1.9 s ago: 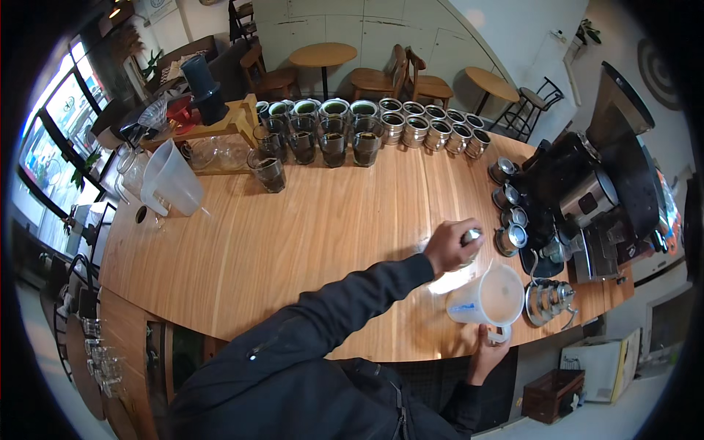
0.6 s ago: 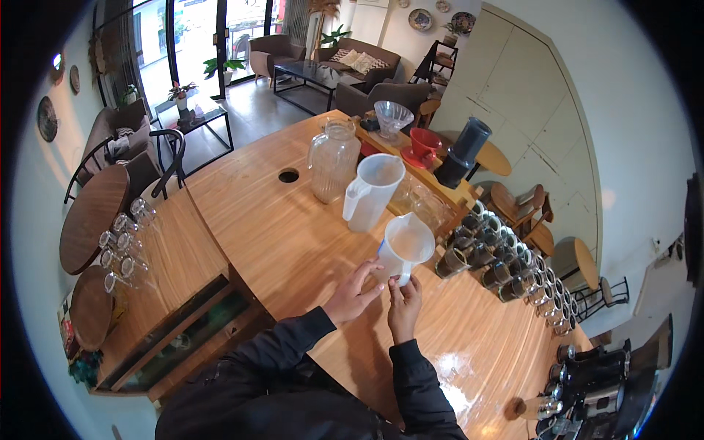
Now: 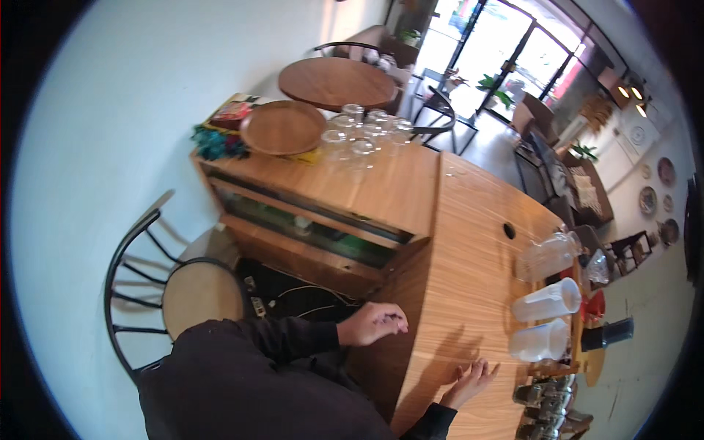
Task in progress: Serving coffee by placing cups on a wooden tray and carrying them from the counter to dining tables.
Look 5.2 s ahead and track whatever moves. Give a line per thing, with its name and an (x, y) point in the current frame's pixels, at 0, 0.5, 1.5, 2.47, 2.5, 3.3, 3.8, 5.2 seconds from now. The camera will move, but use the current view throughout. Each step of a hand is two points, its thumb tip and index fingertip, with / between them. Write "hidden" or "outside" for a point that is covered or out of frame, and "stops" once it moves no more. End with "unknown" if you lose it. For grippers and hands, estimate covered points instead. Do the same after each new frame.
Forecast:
round wooden tray: (283, 128) (281, 128) (417, 239) outside outside hidden hidden hidden
left hand: (400, 324)/(404, 326) (268, 148)/(265, 161) (329, 237)/(345, 223) outside outside unknown
right hand: (484, 362)/(499, 364) (399, 346)/(415, 333) (442, 361)/(455, 324) outside outside unknown

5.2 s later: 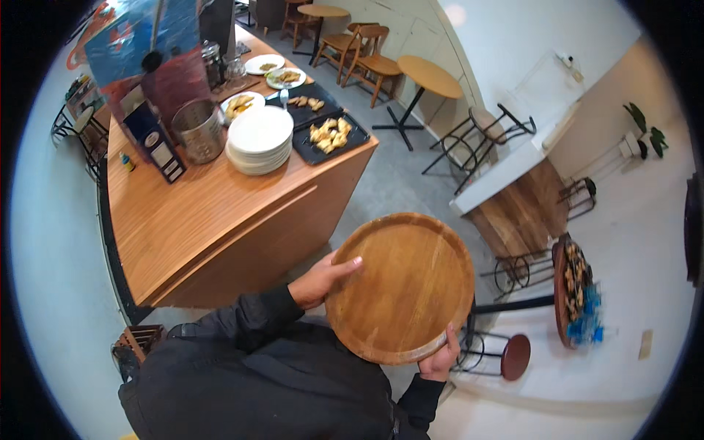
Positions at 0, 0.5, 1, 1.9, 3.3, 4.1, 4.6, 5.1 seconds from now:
round wooden tray: (399, 288) (492, 216) (458, 125) (358, 41) (246, 52) (242, 45) (239, 40) (237, 35)
left hand: (362, 260)/(367, 249) (486, 185)/(481, 181) (438, 107)/(442, 113) (340, 34)/(343, 38) (265, 50)/(255, 54) (262, 44)/(251, 46) (257, 42)/(245, 44) (250, 41)/(238, 42)
right hand: (453, 325)/(444, 308) (522, 252)/(513, 243) (491, 139)/(480, 137) (382, 41)/(373, 45) (240, 21)/(235, 27) (222, 33)/(225, 31) (226, 27)/(230, 24) (232, 24)/(235, 21)

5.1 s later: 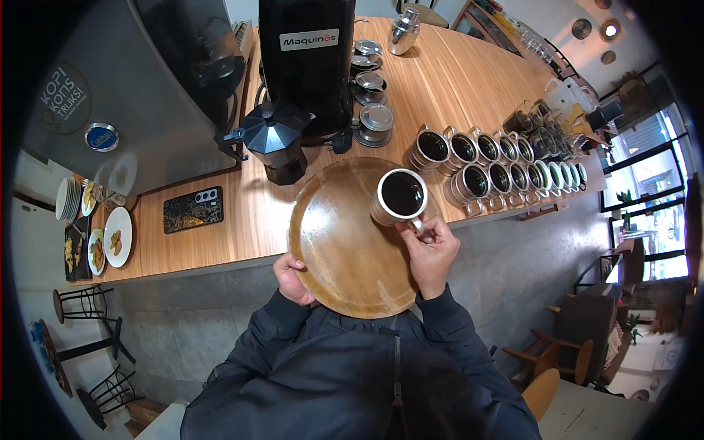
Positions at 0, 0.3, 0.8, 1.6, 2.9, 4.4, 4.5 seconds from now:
round wooden tray: (364, 238) (375, 237) (377, 232) (365, 234) (369, 242) (383, 246) (386, 247)
ribbed mug of black coffee: (399, 198) (360, 209) (343, 216) (317, 214) (328, 215) (348, 213) (352, 213)
ribbed mug of black coffee: (469, 185) (469, 185) (469, 185) (466, 184) (387, 197) (394, 206) (398, 208)
left hand: (296, 263)/(318, 236) (305, 258)/(333, 232) (305, 259)/(329, 230) (288, 258)/(310, 234) (291, 256)/(315, 235) (303, 248)/(331, 229) (307, 248)/(335, 230)
right hand: (404, 225)/(417, 234) (369, 238)/(384, 243) (350, 240)/(369, 246) (462, 206)/(474, 206) (401, 227)/(405, 234) (454, 233)/(447, 225) (457, 236)/(450, 227)

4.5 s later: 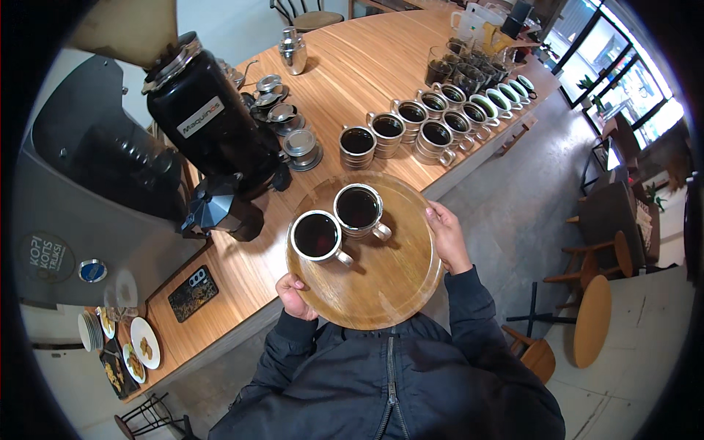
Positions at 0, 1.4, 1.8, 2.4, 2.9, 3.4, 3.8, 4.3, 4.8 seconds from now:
round wooden tray: (365, 250) (553, 213) (579, 184) (598, 163) (606, 149) (612, 149) (617, 152) (615, 157) (613, 167)
ribbed mug of black coffee: (317, 236) (535, 181) (565, 158) (589, 144) (600, 135) (608, 137) (613, 143) (613, 150) (613, 164)
ribbed mug of black coffee: (359, 210) (559, 189) (584, 169) (601, 154) (609, 144) (615, 147) (618, 152) (616, 160) (612, 171)
left hand: (297, 283)/(313, 257) (518, 192)/(527, 189) (552, 159)/(559, 161) (580, 142)/(582, 146) (591, 130)/(594, 133) (598, 132)/(598, 134) (609, 138)/(610, 139) (612, 144)/(612, 149) (615, 160)/(613, 164)
right hand: (427, 208)/(418, 202) (582, 223)/(576, 219) (602, 200)/(596, 198) (615, 178)/(612, 178) (620, 164)/(617, 163) (625, 163)/(623, 163) (626, 167)/(624, 168) (621, 172)/(619, 174) (613, 179)/(611, 181)

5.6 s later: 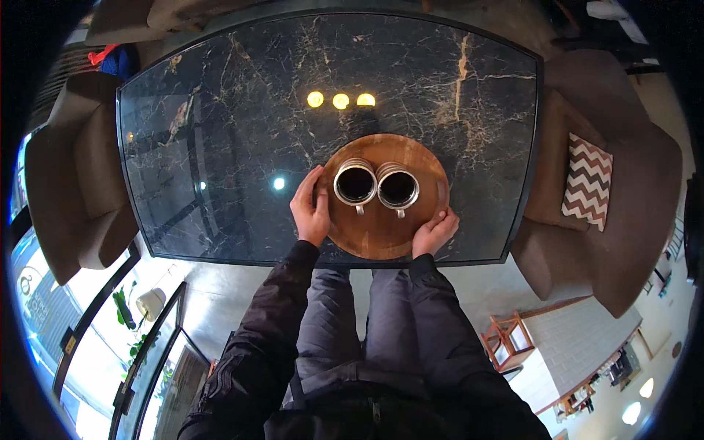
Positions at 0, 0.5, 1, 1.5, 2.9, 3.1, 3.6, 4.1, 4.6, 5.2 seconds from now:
ribbed mug of black coffee: (355, 183) (355, 180) (354, 182) (332, 182) (164, 151) (167, 150) (173, 157) (176, 161) (177, 157) (151, 121)
ribbed mug of black coffee: (397, 186) (399, 183) (395, 185) (392, 172) (225, 134) (227, 134) (218, 149) (210, 158) (199, 151) (168, 115)
left hand: (319, 187)/(319, 170) (342, 203)/(339, 157) (354, 196)/(358, 161) (341, 195)/(334, 161) (180, 152)/(165, 137) (184, 152)/(167, 139) (188, 159)/(169, 154) (192, 163)/(173, 158) (192, 163)/(172, 155) (165, 123)/(152, 124)
right hand: (442, 210)/(446, 207) (428, 201)/(438, 176) (400, 195)/(398, 163) (392, 183)/(398, 153) (217, 150)/(235, 118) (227, 152)/(239, 118) (220, 166)/(233, 138) (209, 172)/(221, 144) (204, 164)/(213, 138) (177, 127)/(186, 106)

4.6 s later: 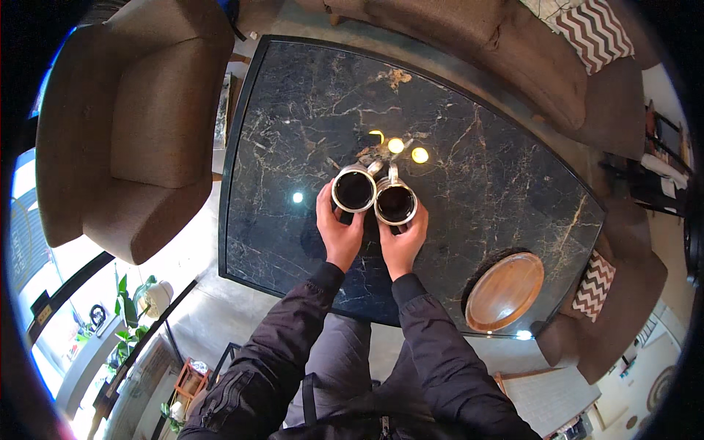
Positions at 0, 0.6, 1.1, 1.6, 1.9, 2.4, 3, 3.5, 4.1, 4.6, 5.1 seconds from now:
round wooden tray: (505, 293) (505, 293) (505, 293) (505, 293) (505, 293) (505, 293) (513, 322) (543, 413) (564, 419) (580, 410) (593, 400)
ribbed mug of black coffee: (353, 190) (336, 125) (324, 80) (325, 66) (324, 64) (321, 63) (321, 63) hidden hidden hidden hidden
ribbed mug of black coffee: (395, 202) (378, 141) (367, 88) (368, 74) (367, 73) (372, 72) (372, 72) hidden hidden hidden hidden
left hand: (363, 204)/(335, 179) (351, 139)/(322, 124) (344, 94)/(310, 81) (346, 81)/(310, 67) (343, 80)/(309, 64) (431, 230)/(431, 225) (495, 285)/(491, 283) (575, 393)/(575, 379) (588, 404)/(587, 401) (599, 393)/(598, 391) (608, 386)/(608, 384)
right hand: (381, 213)/(408, 194) (369, 156)/(392, 140) (358, 107)/(386, 88) (357, 93)/(391, 73) (353, 91)/(394, 74) (481, 265)/(491, 261) (513, 346)/(514, 339) (515, 423)/(515, 418) (538, 433)/(538, 429) (561, 424)/(561, 421) (578, 411)/(577, 410)

